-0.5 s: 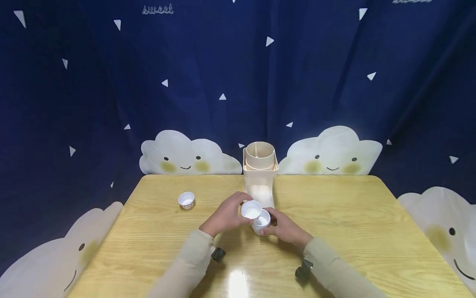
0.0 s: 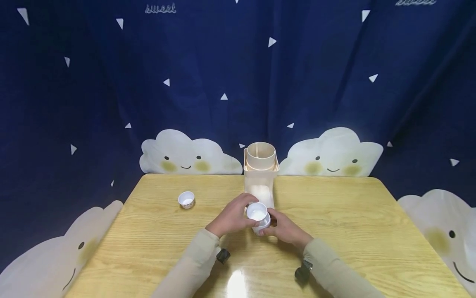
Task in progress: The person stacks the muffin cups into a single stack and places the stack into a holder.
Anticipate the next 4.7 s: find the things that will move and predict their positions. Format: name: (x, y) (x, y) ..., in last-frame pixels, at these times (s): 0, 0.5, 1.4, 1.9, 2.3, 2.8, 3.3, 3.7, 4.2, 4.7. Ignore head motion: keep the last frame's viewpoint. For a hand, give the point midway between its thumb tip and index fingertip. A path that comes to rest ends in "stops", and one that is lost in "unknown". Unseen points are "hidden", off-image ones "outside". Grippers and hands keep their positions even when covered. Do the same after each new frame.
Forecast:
white paper muffin cup: (187, 199) (187, 199) (187, 199) (187, 199) (187, 199) (187, 199) (186, 198) (186, 198) (193, 196) (207, 194)
left hand: (260, 213) (262, 214) (246, 208) (207, 194) (192, 192) (189, 196) (188, 197) (189, 198) (195, 194) (210, 193)

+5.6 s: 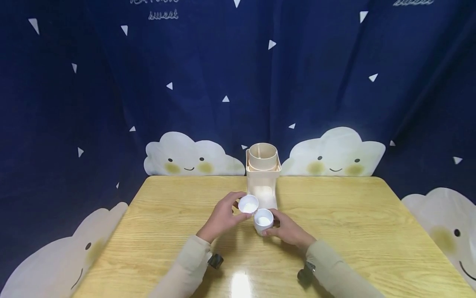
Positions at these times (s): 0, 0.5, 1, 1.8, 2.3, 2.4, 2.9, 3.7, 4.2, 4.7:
white paper muffin cup: (248, 204) (255, 207) (261, 211) (263, 219) (265, 219) (267, 220) (282, 219) (289, 214) (289, 213) (297, 199)
stack of white muffin cups: (263, 222) (264, 223) (264, 224) (263, 223) (265, 223) (267, 224) (282, 222) (289, 218) (289, 216) (297, 204)
left hand: (250, 205) (257, 207) (263, 212) (256, 208) (251, 207) (252, 208) (263, 212) stops
right hand: (263, 222) (263, 223) (262, 223) (265, 219) (264, 222) (266, 223) (280, 220) (288, 215) (288, 213) (296, 200)

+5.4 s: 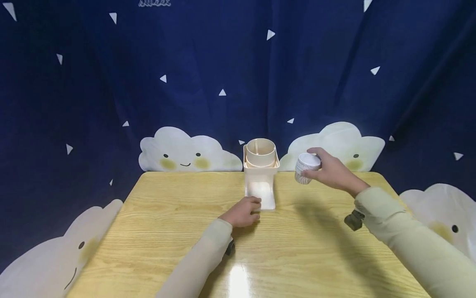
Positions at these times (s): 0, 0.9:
white paper muffin cup: (308, 162) (281, 122)
stack of white muffin cups: (306, 168) (281, 129)
right hand: (307, 162) (281, 125)

